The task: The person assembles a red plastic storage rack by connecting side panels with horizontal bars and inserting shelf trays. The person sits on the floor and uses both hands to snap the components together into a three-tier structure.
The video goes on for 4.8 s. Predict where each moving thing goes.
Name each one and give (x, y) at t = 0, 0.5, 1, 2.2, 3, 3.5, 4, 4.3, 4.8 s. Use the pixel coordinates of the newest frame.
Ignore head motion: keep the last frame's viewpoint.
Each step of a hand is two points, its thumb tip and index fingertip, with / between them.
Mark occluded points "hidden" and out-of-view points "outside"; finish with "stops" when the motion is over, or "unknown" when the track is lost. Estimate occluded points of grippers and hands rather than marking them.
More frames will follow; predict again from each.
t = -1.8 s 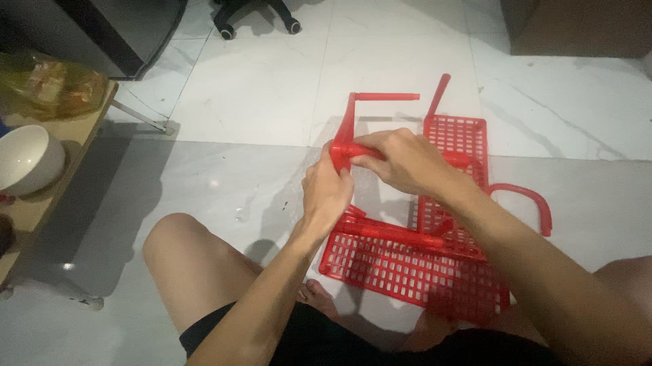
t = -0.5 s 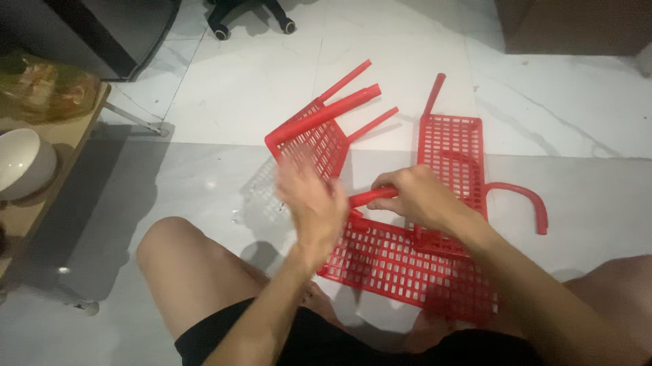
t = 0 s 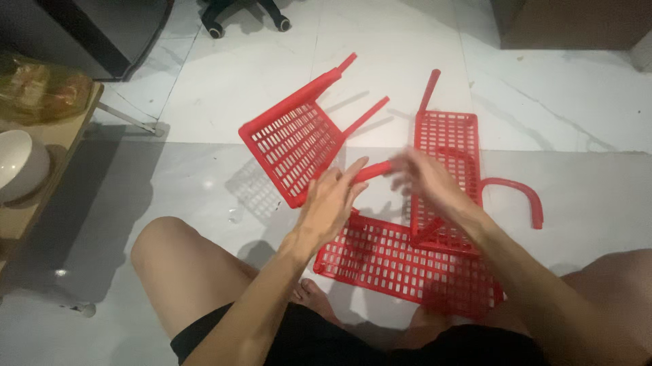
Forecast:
red lattice tray with four posts: (295, 150) (312, 136) (309, 137) (315, 130) (298, 149) (291, 141) (287, 145) (285, 146) (313, 134)
red lattice tray with short pegs: (405, 264) (410, 256) (417, 256) (414, 191) (411, 178) (410, 166) (402, 167) (428, 162) (436, 151)
left hand: (359, 186)/(362, 158) (380, 201)/(381, 182) (377, 194)/(376, 176) (396, 211)/(383, 185) (391, 208)/(387, 157) (391, 178)/(381, 151) (397, 180)/(380, 149) (399, 164)/(377, 161) (419, 209)/(394, 192)
right hand: (401, 154)/(387, 170) (388, 292)/(387, 275) (400, 274)/(397, 272) (451, 135)/(434, 138) (451, 135)/(435, 138) (449, 117)/(425, 138) (422, 136)/(408, 141) (459, 112)/(433, 115) (464, 94)/(434, 108)

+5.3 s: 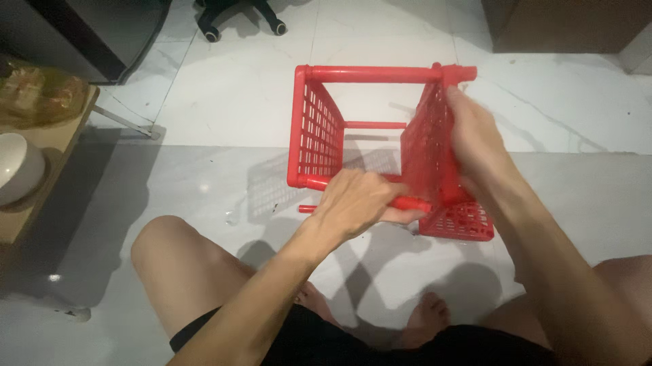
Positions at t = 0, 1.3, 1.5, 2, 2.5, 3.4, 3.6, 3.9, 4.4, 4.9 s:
red lattice tray with four posts: (318, 130) (310, 144) (308, 143) (307, 138) (305, 141) (301, 141) (300, 140) (300, 141) (291, 150) (290, 156)
red lattice tray with short pegs: (430, 144) (421, 137) (420, 137) (420, 135) (416, 132) (416, 139) (418, 138) (417, 138) (413, 145) (417, 156)
left hand: (422, 221)/(402, 197) (425, 207)/(407, 190) (422, 207)/(403, 190) (419, 206)/(403, 187) (427, 211)/(397, 190) (366, 74)/(378, 80) (366, 74)/(376, 81) (365, 75)/(378, 85) (372, 93)/(356, 126) (391, 117)/(363, 108)
right hand: (454, 93)/(427, 105) (439, 102)/(416, 111) (439, 101)/(417, 110) (440, 101)/(416, 106) (433, 96)/(409, 98) (433, 100)/(413, 96) (433, 102)/(411, 105) (430, 104)/(409, 112) (424, 116)/(418, 106) (434, 112)/(433, 96)

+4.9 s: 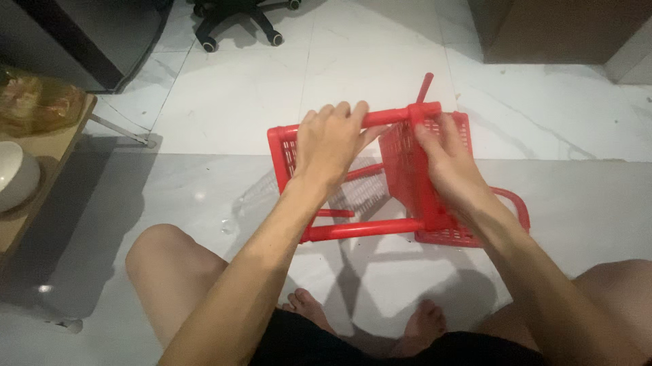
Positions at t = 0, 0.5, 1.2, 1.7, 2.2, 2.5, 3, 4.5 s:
red lattice tray with four posts: (287, 168) (309, 203) (314, 203) (299, 204) (318, 211) (326, 202) (350, 226) (412, 201)
red lattice tray with short pegs: (410, 168) (420, 178) (427, 183) (422, 191) (402, 152) (370, 125) (370, 135) (363, 115)
left hand: (385, 130)/(358, 122) (402, 150)/(373, 145) (409, 152)/(383, 144) (426, 162)/(393, 149) (385, 125)/(365, 148) (328, 108)/(328, 134) (294, 124)/(290, 161) (313, 136)/(293, 118)
right hand: (425, 126)/(424, 111) (434, 130)/(424, 128) (434, 135)/(426, 129) (425, 149)/(418, 133) (422, 131)/(416, 110) (472, 132)/(461, 136) (422, 194)/(415, 213) (406, 198)/(415, 188)

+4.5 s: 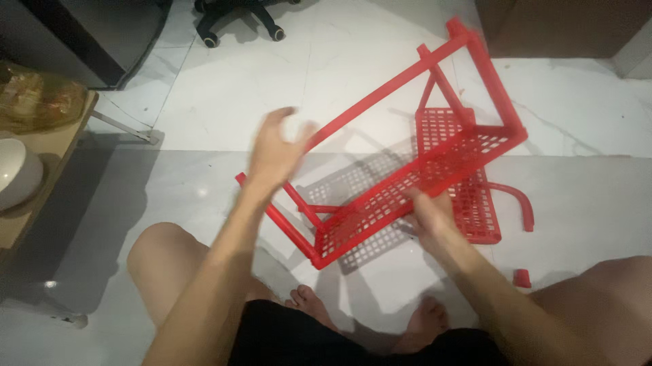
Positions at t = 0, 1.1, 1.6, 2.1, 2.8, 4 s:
red lattice tray with four posts: (413, 193) (380, 196) (363, 209) (361, 214) (362, 219) (365, 231)
red lattice tray with short pegs: (362, 107) (321, 138) (322, 145) (322, 146) (317, 147) (313, 156)
left hand: (311, 128)/(290, 111) (352, 118)/(355, 99) (357, 138)/(363, 122) (356, 138)/(361, 124) (349, 134)/(359, 115) (365, 135)/(378, 107)
right hand: (407, 190)/(416, 180) (404, 192)/(411, 186) (428, 196)/(426, 213) (437, 135)/(440, 124) (424, 128)/(424, 116) (420, 128)/(418, 123)

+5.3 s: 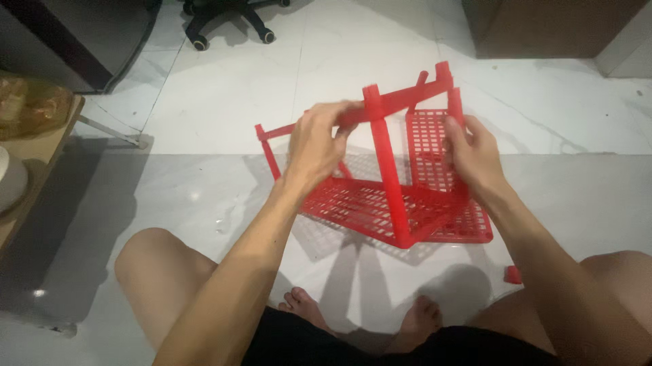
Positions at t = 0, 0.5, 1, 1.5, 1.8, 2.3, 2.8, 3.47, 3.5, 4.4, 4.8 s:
red lattice tray with four posts: (372, 208) (387, 191) (371, 200) (367, 203) (369, 204) (369, 209) (360, 197) (375, 166) (375, 166) (372, 151) (373, 150)
red lattice tray with short pegs: (351, 112) (360, 98) (324, 110) (320, 115) (322, 115) (322, 124) (298, 117) (279, 153) (279, 153) (277, 148) (279, 147)
left hand: (352, 125)/(361, 105) (322, 124)/(325, 90) (359, 108)/(346, 76) (355, 104)/(343, 105) (354, 107)/(348, 100) (355, 119)/(349, 106) (331, 107)/(327, 96) (266, 131)/(263, 139) (266, 132)/(264, 141) (379, 194)/(363, 199) (380, 194)/(363, 204)
right hand: (451, 122)/(445, 129) (447, 108)/(443, 104) (405, 117)/(395, 113) (386, 127)/(378, 114) (384, 129)/(375, 115) (392, 126)/(380, 144) (408, 122)/(382, 135) (377, 158)/(387, 137) (374, 159)/(386, 135) (418, 184)/(431, 169) (440, 210)/(442, 214)

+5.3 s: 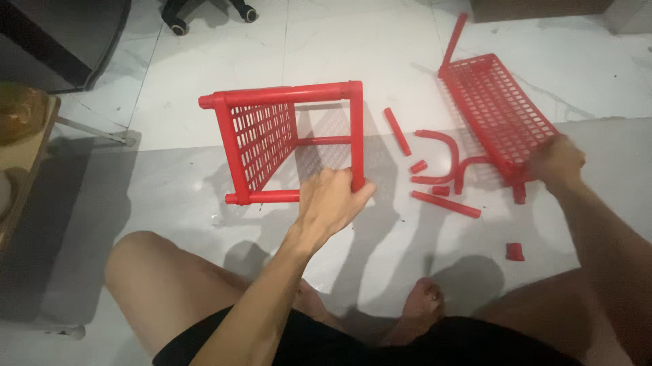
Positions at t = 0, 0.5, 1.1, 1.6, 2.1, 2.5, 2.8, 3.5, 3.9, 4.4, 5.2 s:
red lattice tray with four posts: (357, 137) (358, 131) (361, 139) (355, 114) (355, 104) (357, 104) (352, 105) (351, 108) (349, 110) (343, 100) (326, 121)
red lattice tray with short pegs: (259, 142) (263, 136) (262, 130) (259, 113) (257, 108) (255, 110) (250, 110) (250, 114) (250, 115) (242, 87) (244, 96)
red lattice tray with protruding post: (499, 117) (496, 132) stops
straight red plastic tube: (445, 204) (445, 204) (437, 211) (407, 193) (405, 165) (404, 178) (397, 182) (394, 179) (389, 178) (373, 168) (346, 149)
left hand: (367, 185)/(353, 197) (371, 178)/(354, 189) (368, 199)/(351, 192) (372, 181)/(345, 166) (361, 177)/(338, 161) (368, 177)/(333, 167) (363, 171)/(329, 166) (362, 172)/(330, 170) (363, 170)/(340, 168) (330, 170)/(297, 110) (312, 157)/(300, 149)
right hand: (537, 154)/(542, 156) (497, 175)/(515, 172) (440, 228)/(446, 218) (405, 198)/(407, 198) (395, 159)/(401, 173) (390, 172)/(398, 163) (384, 176)/(393, 163) (377, 174)/(388, 169) (370, 176)/(382, 165) (379, 181)/(386, 183) (411, 118)/(398, 125)

